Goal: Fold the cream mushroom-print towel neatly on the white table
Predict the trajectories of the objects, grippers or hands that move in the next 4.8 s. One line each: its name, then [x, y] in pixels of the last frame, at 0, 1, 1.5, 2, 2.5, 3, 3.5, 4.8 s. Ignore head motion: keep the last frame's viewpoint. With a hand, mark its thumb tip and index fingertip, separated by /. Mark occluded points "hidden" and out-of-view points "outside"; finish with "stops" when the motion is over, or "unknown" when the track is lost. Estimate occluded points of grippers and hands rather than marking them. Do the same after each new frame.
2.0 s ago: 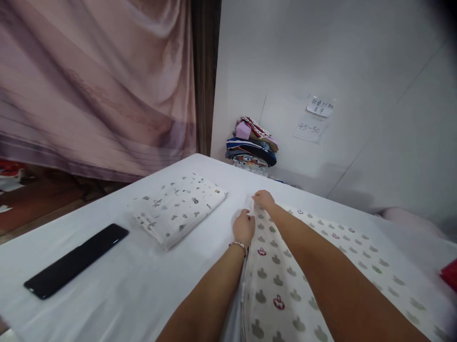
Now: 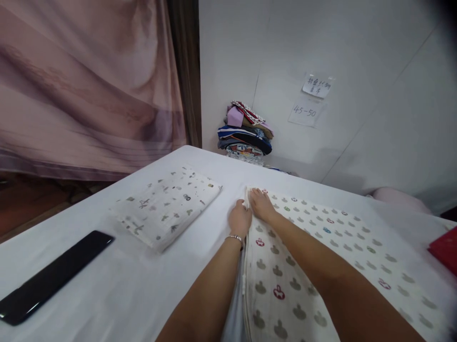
cream mushroom-print towel: [328, 249] [348, 287] [361, 303] [356, 296] [354, 292] [377, 314] [374, 311] [349, 287]
left hand: [247, 209]/[244, 201] [248, 209]/[246, 210] [252, 232]/[247, 236] [248, 233]/[245, 233] [250, 228]/[245, 227] unknown
right hand: [251, 201]/[247, 195] [259, 267]/[251, 249] outside outside outside outside outside outside

